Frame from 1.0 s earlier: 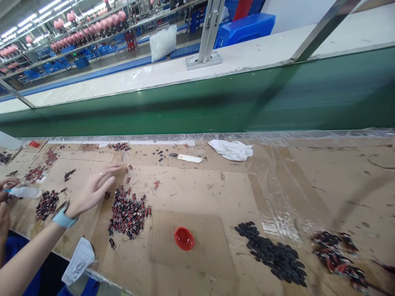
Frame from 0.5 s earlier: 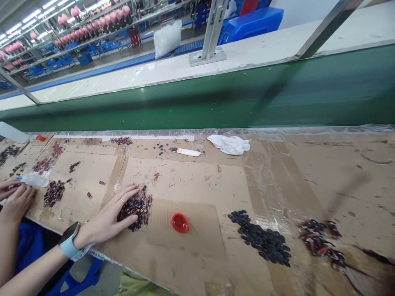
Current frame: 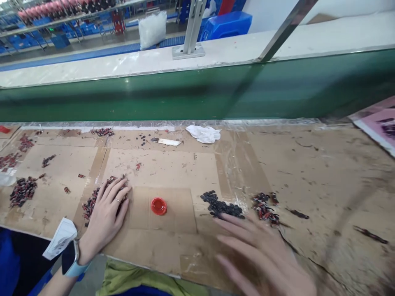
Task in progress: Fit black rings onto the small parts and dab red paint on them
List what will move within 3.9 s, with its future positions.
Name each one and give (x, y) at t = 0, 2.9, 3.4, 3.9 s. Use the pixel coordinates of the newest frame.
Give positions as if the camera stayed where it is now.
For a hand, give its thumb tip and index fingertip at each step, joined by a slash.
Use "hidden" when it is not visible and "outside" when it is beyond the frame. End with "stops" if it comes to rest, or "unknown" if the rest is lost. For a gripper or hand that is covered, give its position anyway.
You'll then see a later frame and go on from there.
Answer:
thin wooden stick: hidden (193, 216) (211, 217) (215, 223)
right hand: (207, 259)/(204, 232) (174, 206)/(171, 219) (210, 215)/(195, 222) (211, 221)/(195, 229)

